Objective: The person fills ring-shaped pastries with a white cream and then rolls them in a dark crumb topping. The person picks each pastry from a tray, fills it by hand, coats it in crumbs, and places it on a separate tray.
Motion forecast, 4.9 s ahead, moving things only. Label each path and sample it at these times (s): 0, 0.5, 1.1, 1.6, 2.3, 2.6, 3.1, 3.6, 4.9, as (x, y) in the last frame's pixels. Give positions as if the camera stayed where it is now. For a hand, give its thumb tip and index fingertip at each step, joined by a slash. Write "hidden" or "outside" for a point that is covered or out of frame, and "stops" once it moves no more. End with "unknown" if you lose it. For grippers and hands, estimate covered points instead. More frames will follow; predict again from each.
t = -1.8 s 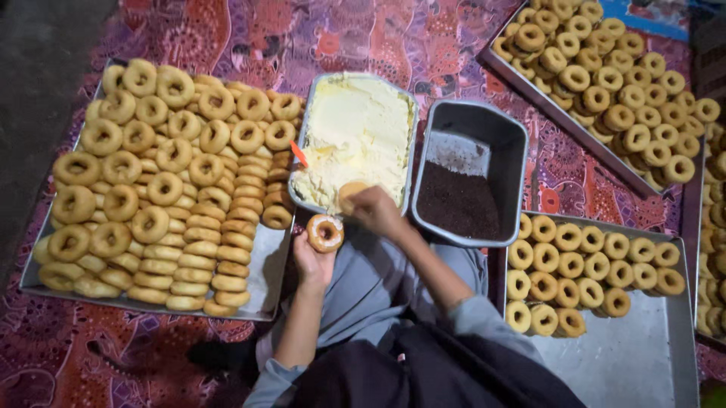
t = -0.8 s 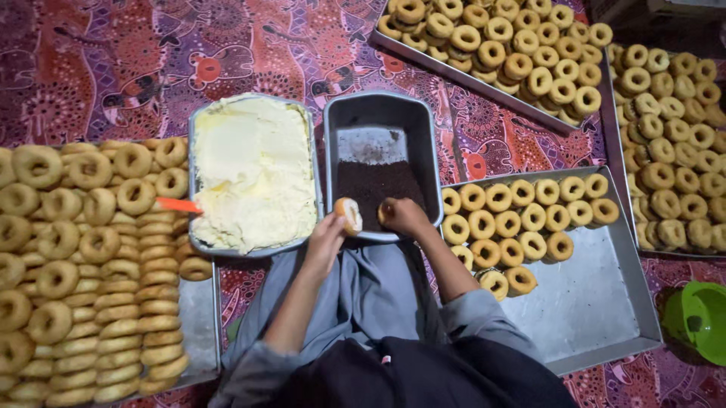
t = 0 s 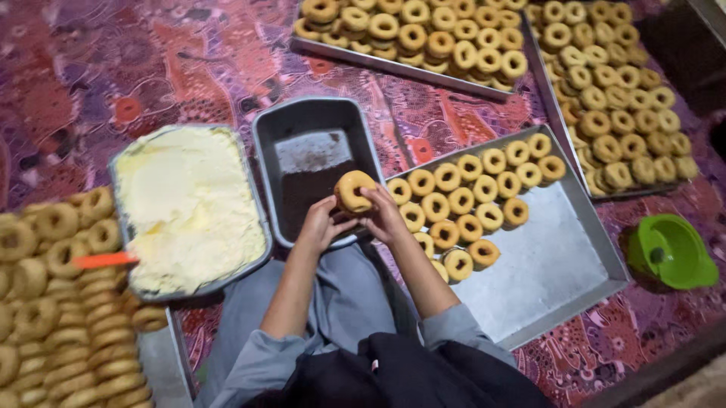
golden ring doughnut: (356, 189) (550, 214) (526, 204) (533, 205) stops
golden ring doughnut: (149, 318) (149, 318) (124, 326) (186, 326) (189, 262) (173, 286) (201, 264) (233, 273) (339, 201)
golden ring doughnut: hidden hidden hidden (172, 346) (197, 321) (199, 313) (194, 308) (228, 279) (296, 208)
left hand: (335, 201)/(343, 196) (200, 313)/(189, 308) (138, 315)/(87, 334) (162, 343)/(153, 341) (164, 330)/(176, 319) (172, 323)/(184, 303) (167, 323)/(182, 298) (211, 288)/(224, 265) (278, 218)/(289, 209)
right hand: (366, 196)/(369, 183) (558, 206)/(557, 206) (523, 189)/(544, 188) (254, 275)/(248, 259) (191, 281)/(179, 270) (188, 305)/(172, 298) (200, 291)/(193, 279) (252, 281)/(246, 268) (330, 207)/(330, 203)

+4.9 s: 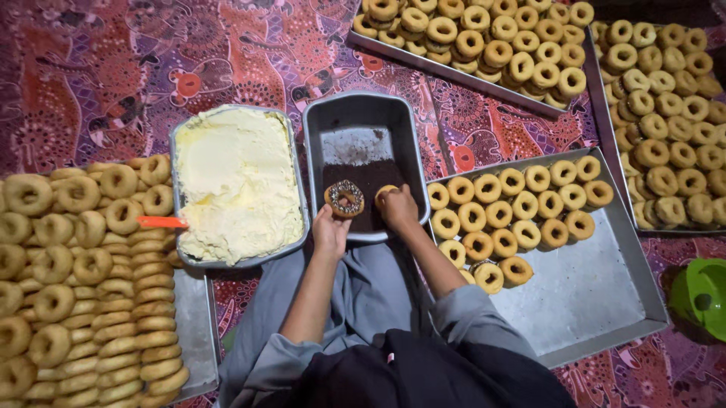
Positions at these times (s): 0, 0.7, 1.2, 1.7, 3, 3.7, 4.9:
golden ring doughnut: (387, 197) (452, 191) (634, 234) (590, 221) stops
golden ring doughnut: (344, 198) (433, 203) hidden hidden hidden hidden hidden
golden ring doughnut: hidden hidden hidden hidden (132, 368) (51, 284) (97, 323)
golden ring doughnut: hidden hidden hidden hidden (204, 309) (203, 293) (225, 276)
left hand: (325, 206)/(336, 199) (374, 202)/(374, 193) unknown
right hand: (378, 201)/(379, 198) (454, 198)/(449, 191) (621, 237)/(619, 236) (610, 202)/(640, 222) (236, 287)/(228, 277) (209, 241)/(204, 230) (249, 277)/(237, 268)

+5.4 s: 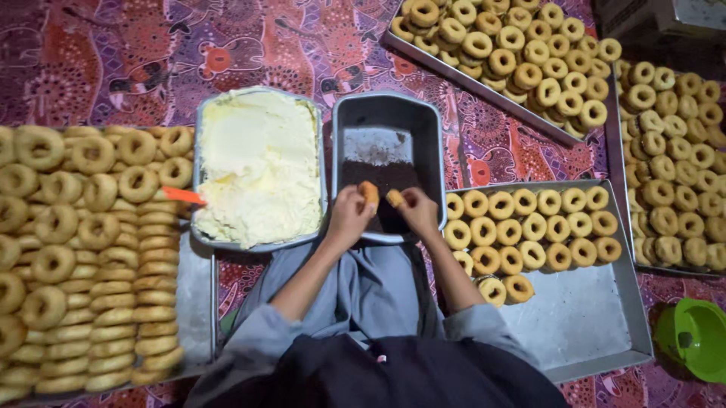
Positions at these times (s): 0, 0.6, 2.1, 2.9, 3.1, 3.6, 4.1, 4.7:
golden ring doughnut: (396, 198) (403, 195) (499, 340) (499, 340) (469, 317) (464, 298) (461, 287) (461, 287)
golden ring doughnut: hidden hidden hidden hidden hidden (151, 343) (176, 333) (241, 269)
golden ring doughnut: hidden hidden hidden hidden hidden (142, 363) (153, 348) (232, 281)
partly filled metal baking tray: (542, 279) (542, 279) (525, 267) (530, 243) stops
left hand: (367, 204)/(363, 199) (366, 197)/(379, 191) (226, 278)/(227, 269) (205, 305)/(203, 299) (193, 324)/(179, 329) (174, 337)/(138, 351) (181, 345)/(143, 358) (211, 279)/(220, 273)
right hand: (399, 202)/(401, 196) (406, 208)/(414, 194) (542, 363)/(548, 357) (497, 306)/(513, 301) (469, 292)/(481, 285) (450, 281)/(472, 272) (261, 320)/(255, 308) (248, 287)/(241, 264)

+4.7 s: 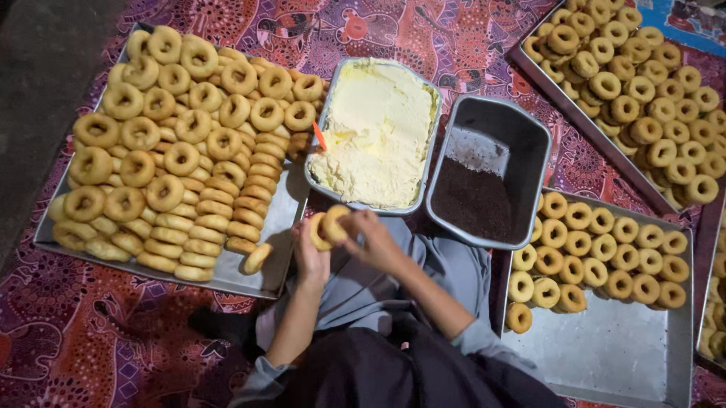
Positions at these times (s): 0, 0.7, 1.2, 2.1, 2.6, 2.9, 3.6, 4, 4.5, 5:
golden ring doughnut: (336, 223) (336, 205) (377, 192) (479, 216) (507, 201) (501, 206) (520, 352) (518, 359) stops
golden ring doughnut: (319, 231) (327, 222) (340, 217) (454, 200) (460, 206) (485, 217) hidden hidden hidden hidden
golden ring doughnut: (256, 258) (256, 258) (256, 258) (256, 258) (256, 258) (256, 258) (255, 263) (267, 244) (300, 253) (360, 266)
golden ring doughnut: hidden hidden hidden hidden hidden hidden hidden hidden (287, 257) (346, 266)
left hand: (303, 223)/(310, 221) (311, 211)/(327, 202) (321, 214)/(336, 202) (451, 205)/(449, 200) (450, 200)/(460, 200) (471, 205)/(479, 205) (258, 276)/(243, 270) (267, 252)/(253, 233) (302, 252)/(283, 248) (332, 250)/(354, 244)
right hand: (343, 240)/(345, 217) (351, 211)/(347, 198) (365, 219)/(365, 205) (474, 221)/(477, 214) (500, 219)/(503, 207) (511, 214)/(520, 204) (524, 350)/(517, 341) (526, 354)/(540, 345) (457, 299)/(463, 289) (367, 289)/(376, 256)

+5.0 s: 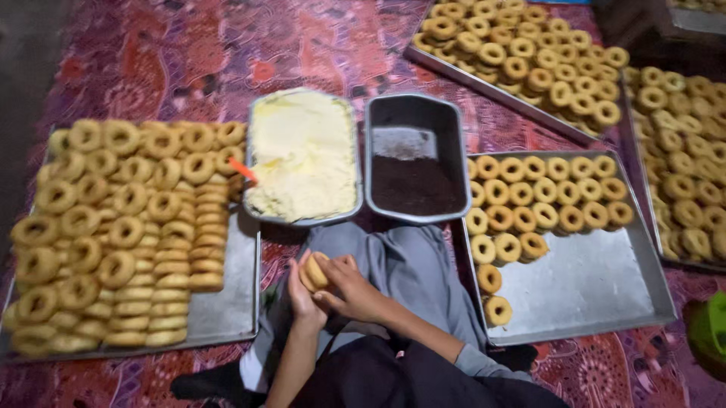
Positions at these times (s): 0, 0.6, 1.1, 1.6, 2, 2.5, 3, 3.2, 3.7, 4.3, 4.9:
golden ring doughnut: (316, 270) (284, 229) (282, 231) (300, 219) (300, 217) (418, 189) (435, 191) (404, 185) (522, 213) (545, 244) (548, 243)
golden ring doughnut: (307, 277) (284, 251) (286, 251) (282, 243) (289, 246) (367, 219) (395, 189) (402, 194) (517, 223) hidden hidden
golden ring doughnut: hidden hidden hidden hidden hidden hidden hidden hidden hidden (191, 277) (336, 242)
golden ring doughnut: hidden hidden hidden hidden hidden hidden hidden hidden hidden (189, 290) (322, 275)
left hand: (289, 265)/(310, 254) (264, 247)/(278, 235) (264, 245)/(275, 233) (261, 247)/(272, 233) (269, 249)/(282, 235) (356, 215)/(364, 213) (390, 189)/(393, 193) (390, 193)/(398, 187) (385, 202)/(377, 187) (212, 271)/(173, 278) (319, 262)/(313, 253)
right hand: (325, 287)/(324, 254) (294, 237)/(287, 226) (294, 239)/(288, 225) (311, 243)/(297, 231) (314, 230)/(301, 220) (414, 198)/(415, 192) (446, 191)/(442, 181) (429, 190)/(430, 177) (522, 222)/(525, 215) (561, 226)/(581, 236) (338, 238)/(337, 231)

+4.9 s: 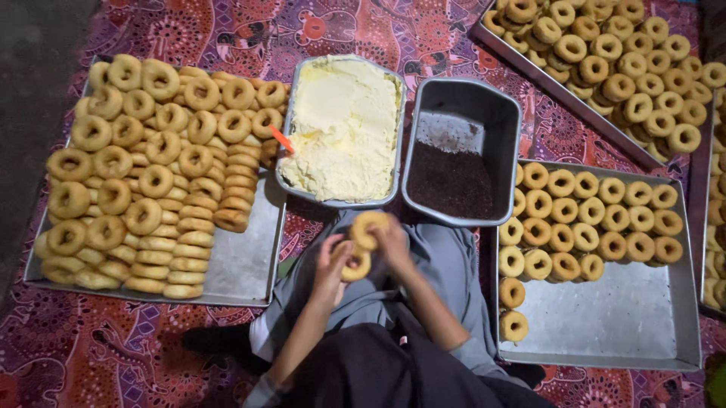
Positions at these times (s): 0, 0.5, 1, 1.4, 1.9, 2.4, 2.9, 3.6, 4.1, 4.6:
golden ring doughnut: (370, 229) (361, 182) (315, 197) (317, 200) (341, 200) (421, 185) (487, 179) (608, 220) (618, 275) (624, 277)
golden ring doughnut: (352, 261) (310, 254) (315, 225) (317, 222) (322, 211) (373, 198) (439, 180) (588, 237) hidden hidden
golden ring doughnut: (230, 221) (230, 221) (230, 221) (230, 221) (230, 221) (230, 221) (230, 221) (230, 221) (230, 221) (292, 229)
left hand: (351, 248)/(344, 236) (298, 240)/(306, 233) (292, 215)/(304, 210) (293, 213)/(312, 203) (303, 214)/(319, 199) (361, 198)/(370, 187) (434, 183)/(432, 184) (427, 191)/(419, 169) (247, 226)/(199, 226) (290, 234)/(273, 235)
right hand: (373, 226)/(372, 218) (369, 190)/(369, 181) (337, 212)/(332, 200) (340, 209)/(335, 197) (347, 225)/(342, 212) (416, 204)/(417, 191) (484, 188)/(482, 178) (605, 231)/(600, 231) (621, 266)/(623, 272) (419, 221)/(411, 213)

